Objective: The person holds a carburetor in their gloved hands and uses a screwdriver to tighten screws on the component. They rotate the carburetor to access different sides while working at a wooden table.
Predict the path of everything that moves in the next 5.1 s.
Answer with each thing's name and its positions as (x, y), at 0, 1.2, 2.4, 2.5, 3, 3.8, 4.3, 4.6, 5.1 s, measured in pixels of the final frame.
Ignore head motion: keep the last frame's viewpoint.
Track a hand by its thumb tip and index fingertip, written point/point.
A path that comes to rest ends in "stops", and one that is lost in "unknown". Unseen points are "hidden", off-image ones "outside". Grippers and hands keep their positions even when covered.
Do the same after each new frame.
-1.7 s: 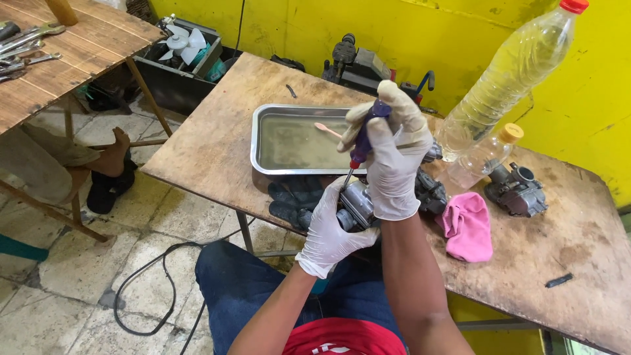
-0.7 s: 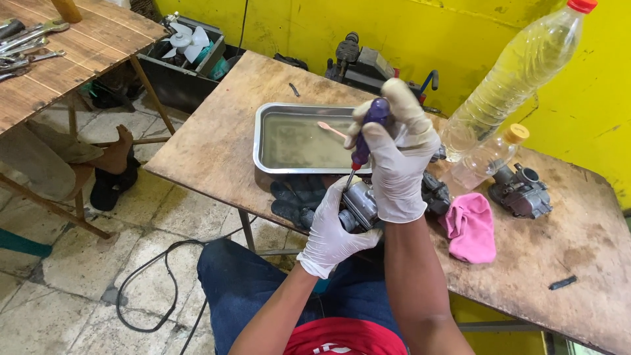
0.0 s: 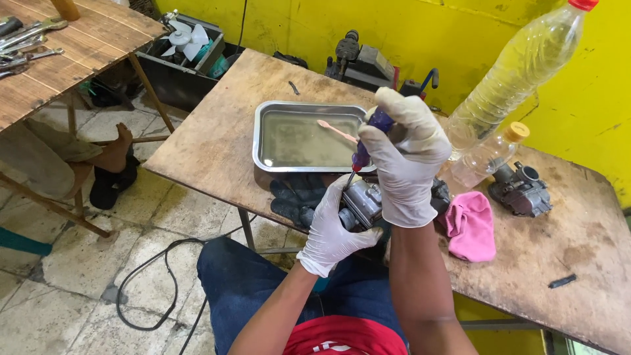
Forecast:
right hand: (363, 126)/(385, 94) (369, 137)/(377, 104) (359, 137)/(388, 93) (355, 131)/(380, 97) (357, 132)/(381, 95) (361, 142)/(381, 96) (371, 140)/(377, 101) (366, 144)/(375, 102) (353, 139)/(376, 98)

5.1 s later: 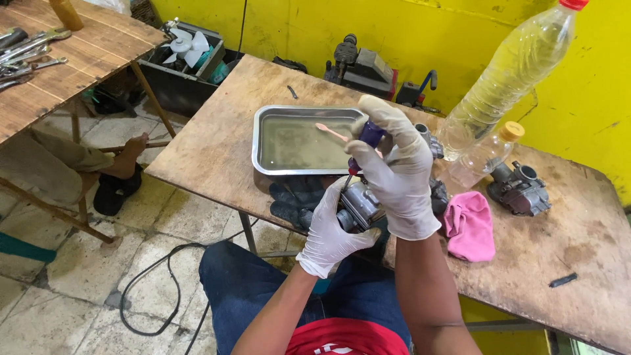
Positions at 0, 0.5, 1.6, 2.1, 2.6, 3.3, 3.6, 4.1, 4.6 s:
purple-handled screwdriver: (360, 156) (360, 157) (365, 155) (365, 153) (366, 154) (365, 152) (367, 155) (362, 158) (368, 140)
right hand: (348, 141)/(369, 101) (345, 142)/(371, 107) (354, 147)/(370, 110) (357, 144)/(374, 102) (358, 137)/(381, 98) (352, 137)/(379, 100) (358, 133)/(379, 101) (348, 143)/(350, 123) (394, 77)/(359, 91)

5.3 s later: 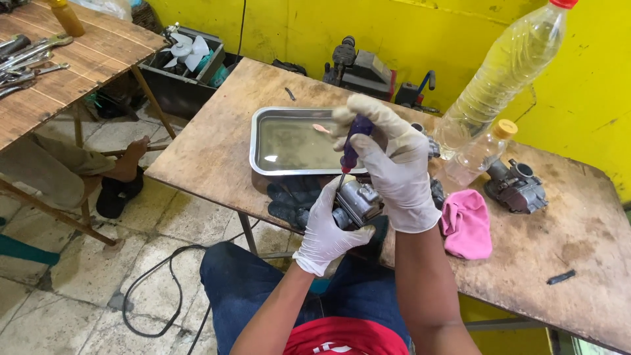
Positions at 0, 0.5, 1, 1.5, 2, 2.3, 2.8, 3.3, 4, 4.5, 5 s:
purple-handled screwdriver: (351, 151) (352, 153) (352, 154) (360, 143) (355, 143) (360, 146) (356, 142) (360, 148) (357, 152) (359, 151) (372, 151)
right hand: (347, 134)/(352, 99) (341, 133)/(360, 97) (369, 117)/(346, 98) (367, 86)/(363, 118) (358, 92)/(343, 118) (363, 93)/(366, 127) (361, 77)/(345, 119) (357, 105)/(366, 134) (343, 112)/(315, 136) (346, 124)/(355, 138) (369, 93)/(368, 134)

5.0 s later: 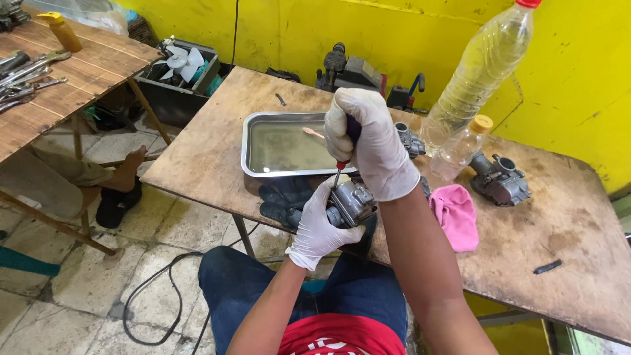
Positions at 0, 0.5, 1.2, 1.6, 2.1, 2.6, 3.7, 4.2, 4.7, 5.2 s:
purple-handled screwdriver: (347, 147) (414, 163) (418, 165) (407, 161) (406, 167) (403, 173) (404, 181) (406, 178) (404, 175) (401, 174)
right hand: (340, 92)/(343, 131) (439, 104)/(426, 144) (441, 110)/(427, 145) (435, 121)/(408, 95) (405, 160)/(421, 117) (398, 160)/(423, 127) (390, 179)/(423, 140) (393, 171)/(433, 141) (390, 172)/(423, 134) (388, 173)/(418, 131)

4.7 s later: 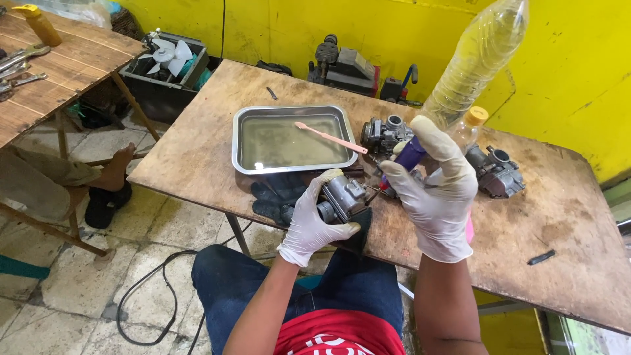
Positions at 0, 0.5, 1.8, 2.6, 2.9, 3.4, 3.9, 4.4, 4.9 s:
right hand: (385, 164)/(418, 125) (383, 166)/(414, 122) (388, 171)/(403, 134) (389, 156)/(421, 117) (412, 143)/(407, 157) (412, 101)/(399, 139) (396, 144)/(396, 103) (377, 147)/(401, 105) (392, 141)/(427, 89)

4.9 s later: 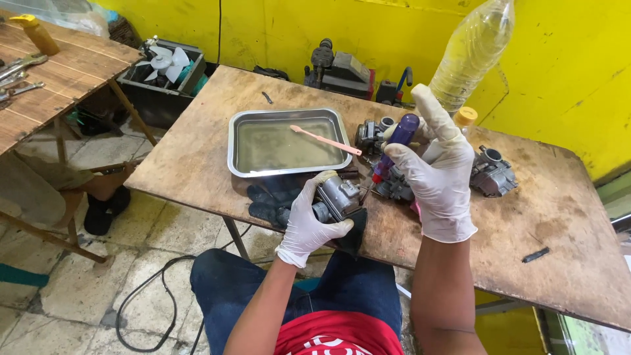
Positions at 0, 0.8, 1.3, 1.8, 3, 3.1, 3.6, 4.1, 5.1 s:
right hand: (381, 142)/(414, 91) (380, 147)/(411, 108) (378, 136)/(409, 99) (377, 154)/(390, 111) (381, 151)/(398, 109) (383, 161)/(402, 120) (384, 152)/(404, 110) (376, 147)/(387, 104) (385, 140)/(407, 105)

